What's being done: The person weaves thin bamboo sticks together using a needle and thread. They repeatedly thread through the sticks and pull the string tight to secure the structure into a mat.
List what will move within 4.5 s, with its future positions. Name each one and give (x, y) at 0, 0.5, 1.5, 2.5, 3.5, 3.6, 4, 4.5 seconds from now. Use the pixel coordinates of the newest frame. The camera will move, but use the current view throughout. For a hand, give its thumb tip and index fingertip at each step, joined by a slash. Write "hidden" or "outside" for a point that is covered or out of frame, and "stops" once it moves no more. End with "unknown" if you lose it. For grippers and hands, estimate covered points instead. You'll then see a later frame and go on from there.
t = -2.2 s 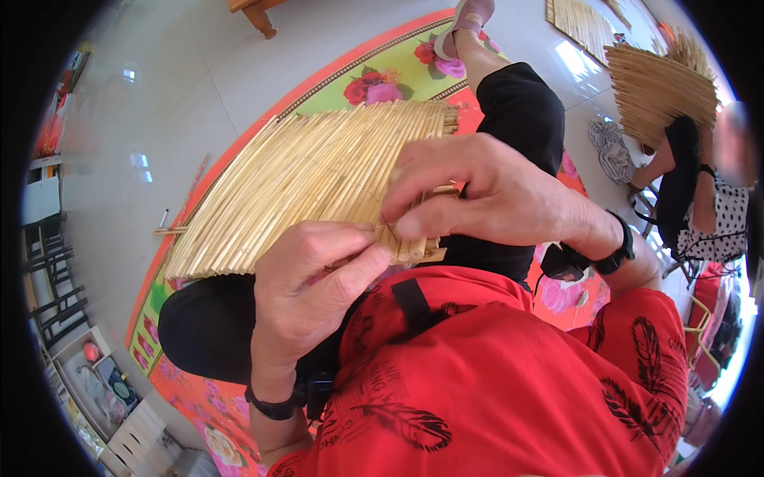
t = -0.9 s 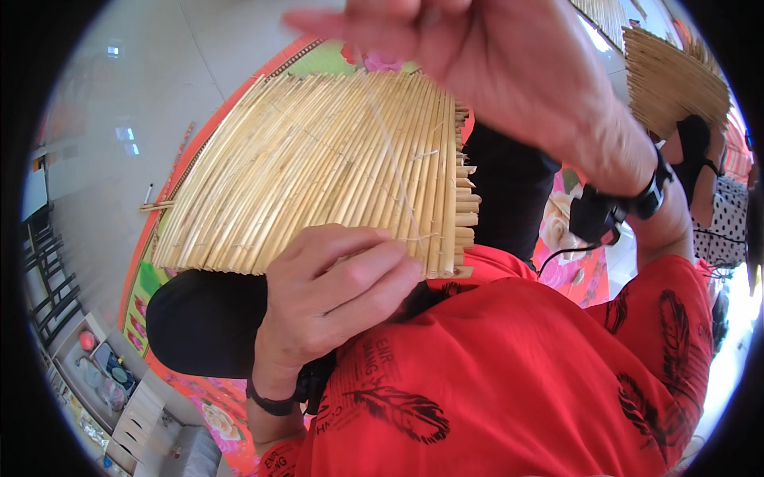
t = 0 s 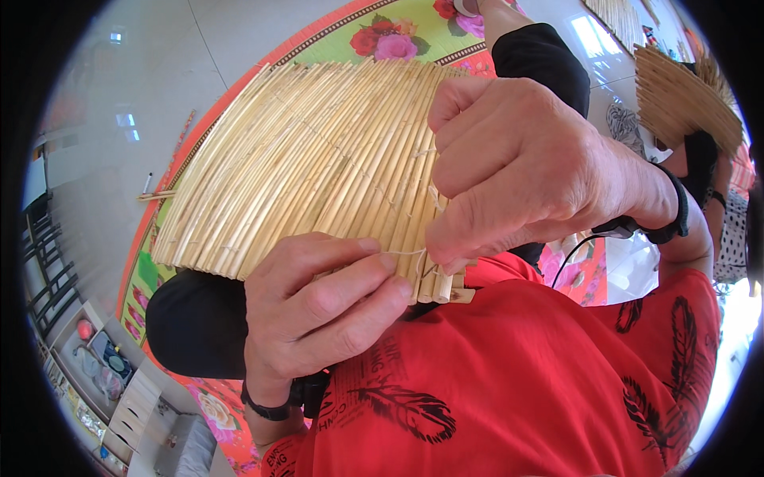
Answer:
woven bamboo stick mat: (325, 169) (322, 168) (266, 167) (156, 140) (208, 119) (206, 120) (224, 137) (256, 135)
needle with white thread: (426, 267) (430, 265) (392, 244) outside outside outside outside outside
left hand: (386, 290)/(406, 286) (384, 291)/(406, 287) (353, 270)/(365, 257) (209, 102)/outside (267, 38)/outside (269, 36)/outside (271, 74)/outside (284, 79)/outside
right hand: (457, 275)/(455, 246) (461, 263)/(452, 240) (429, 231)/(417, 208) outside outside outside (446, 97)/outside (443, 115)/outside

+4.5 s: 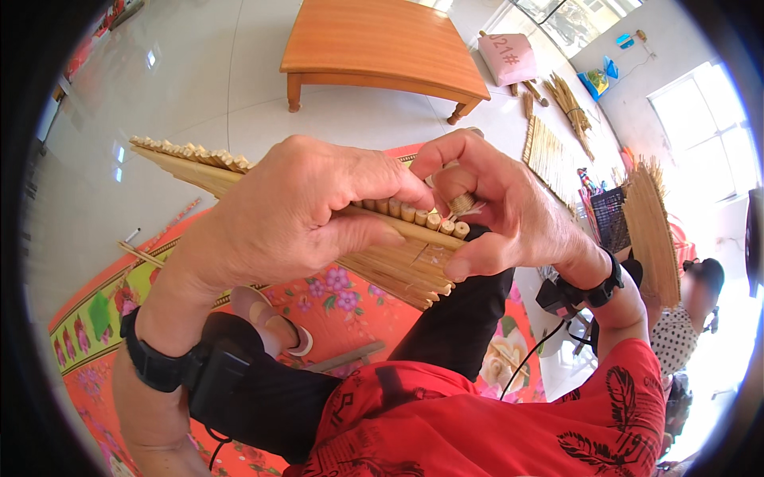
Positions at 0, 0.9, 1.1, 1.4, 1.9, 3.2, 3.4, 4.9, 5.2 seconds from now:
woven bamboo stick mat: (364, 253) (329, 270) (325, 279) (407, 245) (410, 241) (419, 240) (416, 240) (417, 205) (416, 196)
needle with white thread: (454, 212) (407, 314) (400, 329) (391, 346) (457, 385) (458, 285) (454, 284) (457, 284) (500, 264)
left hand: (388, 234)/(415, 201) (409, 274)/(444, 249) (412, 277)/(446, 251) (398, 250)/(417, 221) (404, 251)/(414, 216) (408, 259)/(414, 221) (406, 255)/(411, 222) (396, 211)/(380, 175) (393, 201)/(381, 170)
right hand: (445, 262)/(418, 177) (451, 279)/(440, 279) (448, 287)/(442, 291) (403, 365)/(408, 365) (524, 428)/(509, 425) (472, 347)/(458, 333) (478, 342)/(463, 341) (485, 302)/(479, 303) (519, 273)/(521, 276)

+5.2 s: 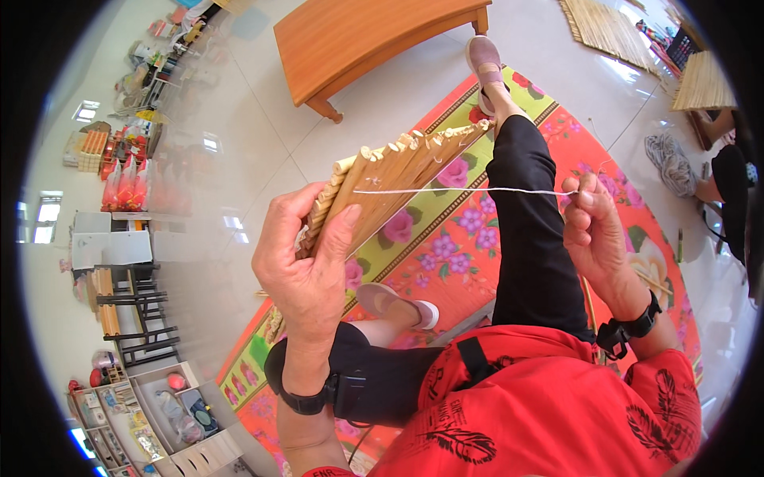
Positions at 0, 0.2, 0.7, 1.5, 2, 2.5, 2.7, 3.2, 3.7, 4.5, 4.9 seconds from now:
woven bamboo stick mat: (372, 188) (369, 186) (370, 170) (374, 166) (402, 198) (430, 224) (434, 226) stops
needle with white thread: (549, 192) (511, 239) (373, 190) (376, 182) hidden hidden hidden hidden hidden (483, 258) (482, 250)
left hand: (349, 208)/(325, 191) (347, 201)/(322, 184) (358, 193)/(332, 181) (365, 192)/(340, 179) (415, 229)/(390, 210) (466, 287)/(471, 268) (470, 295)/(475, 278) (477, 297)/(484, 289) (483, 297)/(488, 289) (476, 289)/(482, 274) (475, 283)/(488, 268)
right hand: (577, 195)/(582, 196) (534, 213)/(548, 201) (401, 206)/(394, 196) (409, 207)/(385, 180) (446, 236)/(432, 227) (515, 287)/(491, 279) (514, 291)/(493, 281) (515, 297)/(506, 287) (516, 291)/(500, 282) (518, 265)/(497, 254) (519, 265)/(499, 250)

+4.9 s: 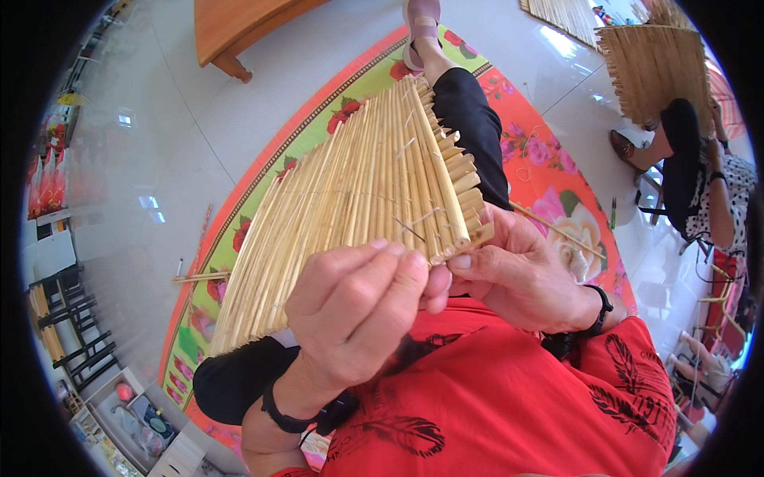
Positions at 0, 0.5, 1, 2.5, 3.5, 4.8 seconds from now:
woven bamboo stick mat: (349, 200) (275, 271) (252, 285) (288, 279) (279, 285) (270, 223)
needle with white thread: (409, 229) (331, 305) (315, 323) (356, 344) (332, 338) (340, 155)
left hand: (402, 267)/(420, 255) (328, 336)/(325, 336) (327, 345)/(315, 340) (340, 365)/(336, 353) (340, 362)/(335, 350) (290, 210)/(282, 160)
right hand: (458, 248)/(432, 229) (362, 264)/(357, 243) (323, 333)/(318, 310) (382, 341)/(370, 324) (364, 343)/(339, 338) (344, 137)/(337, 131)

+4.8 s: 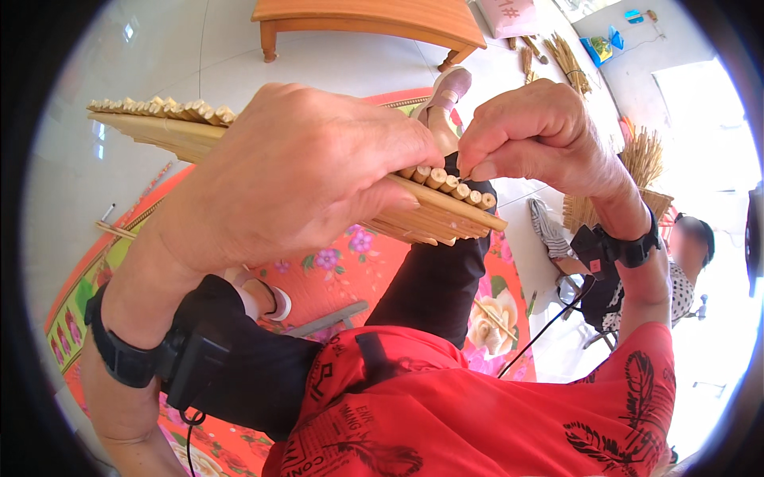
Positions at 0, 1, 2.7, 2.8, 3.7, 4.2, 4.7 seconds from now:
woven bamboo stick mat: (358, 203) (370, 219) (371, 204) (375, 201) (369, 197) (408, 153) (413, 175)
needle with white thread: (461, 180) hidden (445, 215) (445, 211) (454, 185) hidden hidden
left hand: (387, 201)/(419, 156) (406, 205)/(428, 165) (391, 256)/(429, 227) (394, 251)/(432, 223) (410, 223)/(450, 192) (396, 154)/(419, 113) (407, 181)/(436, 146)
right hand: (478, 171)/(467, 163) (469, 228)/(476, 184) (432, 259)/(419, 255) (429, 259)/(418, 255) (439, 226)/(430, 230) (399, 258)/(391, 258) (428, 188)/(419, 194)

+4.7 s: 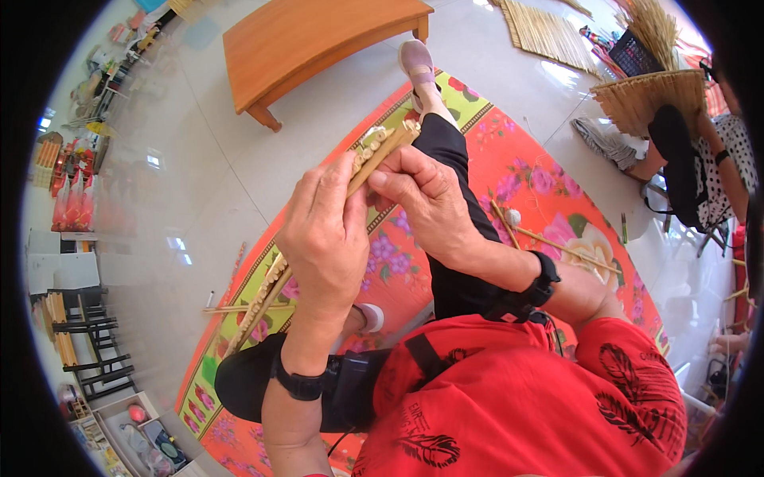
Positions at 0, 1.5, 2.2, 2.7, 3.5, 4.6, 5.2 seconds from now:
woven bamboo stick mat: (352, 179) (263, 252) (264, 231) (263, 234) (260, 238) stops
needle with white thread: hidden (292, 213) (293, 194) stops
left hand: (356, 184)/(350, 150) (295, 258)/(286, 221) (297, 236)/(287, 200) (299, 241)/(287, 205) (295, 238)/(286, 201) (302, 236)/(297, 204) (298, 233)/(293, 196)
right hand: (377, 179)/(377, 186) (334, 267)/(246, 182) (318, 219)/(251, 155) (314, 219)/(248, 160) (315, 212)/(248, 162) (314, 217)/(251, 177) (315, 222)/(255, 174)

